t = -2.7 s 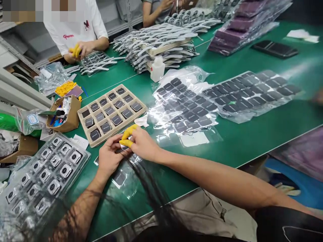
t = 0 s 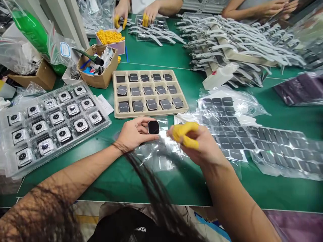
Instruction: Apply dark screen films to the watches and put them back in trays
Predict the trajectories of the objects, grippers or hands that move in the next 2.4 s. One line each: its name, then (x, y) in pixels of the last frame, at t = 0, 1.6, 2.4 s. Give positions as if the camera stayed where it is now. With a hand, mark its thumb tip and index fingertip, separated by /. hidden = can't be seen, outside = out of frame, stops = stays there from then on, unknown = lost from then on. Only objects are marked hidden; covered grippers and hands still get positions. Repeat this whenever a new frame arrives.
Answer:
dark screen film: (170, 132) (153, 128) (156, 132)
right hand: (171, 142)/(173, 142) (151, 133)/(149, 121) unknown

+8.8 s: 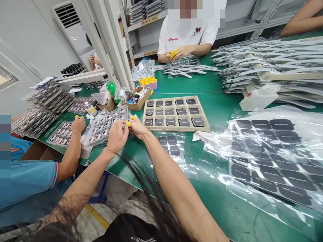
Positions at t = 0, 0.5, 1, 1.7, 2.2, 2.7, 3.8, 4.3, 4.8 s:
clear plastic tray of watches: (105, 126) (108, 124) (108, 125) (106, 106) (141, 109) (171, 111) (167, 108) stops
square smartwatch body: hidden hidden hidden (125, 111) (164, 116) (199, 120) (213, 114) (186, 127) (167, 137)
square smartwatch body: hidden hidden hidden (113, 113) (151, 116) (185, 119) hidden (183, 116) (183, 116)
square smartwatch body: hidden hidden hidden (102, 115) (141, 118) (173, 120) hidden (170, 116) (170, 116)
left hand: (124, 127)/(125, 125) (121, 120)/(120, 116) (123, 129)/(127, 127) (129, 140)/(133, 139) (130, 139)/(129, 135) (130, 136)/(132, 135) unknown
right hand: (119, 125)/(128, 120) (126, 129)/(131, 122) (118, 117)/(122, 122) (124, 110)/(130, 103) unknown

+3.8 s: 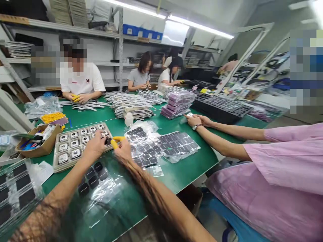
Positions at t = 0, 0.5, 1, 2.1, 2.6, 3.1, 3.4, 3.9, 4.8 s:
square smartwatch body: (108, 141) (99, 157) (89, 175) (93, 175) (87, 171) (87, 171) (93, 174) (98, 178) (96, 178)
small white wiping cloth: hidden hidden hidden (88, 170) (100, 160) stops
dark screen film: hidden hidden hidden hidden (104, 179) (104, 178) (104, 171) (96, 178) (96, 178)

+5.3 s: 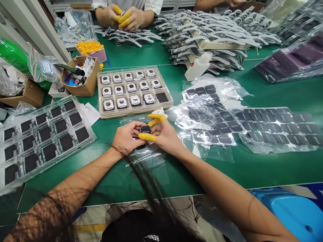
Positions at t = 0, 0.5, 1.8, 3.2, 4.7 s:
square smartwatch body: (145, 130) (157, 112) (161, 98) stops
square smartwatch body: (148, 99) (148, 99) (137, 125) (136, 128) (137, 124)
small white wiping cloth: (159, 112) (159, 112) (159, 112) (138, 126) (153, 116)
dark screen film: (145, 129) (157, 112) (161, 98) stops
left hand: (150, 143)/(145, 128) (152, 141)/(142, 119) (145, 122)/(136, 119) (150, 137)/(140, 123) (149, 138)/(139, 121)

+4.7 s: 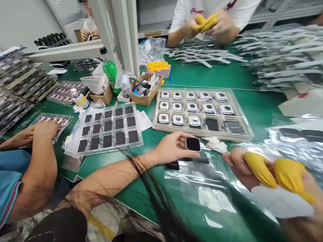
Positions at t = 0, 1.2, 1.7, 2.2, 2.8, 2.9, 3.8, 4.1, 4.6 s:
square smartwatch body: (193, 144) (197, 154) (196, 151) (197, 153) (193, 118) (193, 118) (218, 120) stops
square smartwatch body: (194, 122) (194, 122) (194, 122) (194, 122) (194, 122) (194, 122) (195, 149) (192, 143) (192, 146)
small white wiping cloth: (216, 144) (216, 144) (216, 144) (216, 144) (216, 144) (216, 144) (216, 144) (216, 144) (193, 143)
dark screen film: hidden (204, 155) (197, 151) (198, 154) hidden hidden (219, 119) stops
left hand: (205, 165)/(193, 141) (192, 163)/(197, 150) (194, 163)/(196, 148) (196, 165)/(198, 150) (200, 162)/(197, 141) (199, 161)/(197, 142) (208, 171)/(196, 143) (209, 163)/(192, 137) (197, 161)/(194, 142)

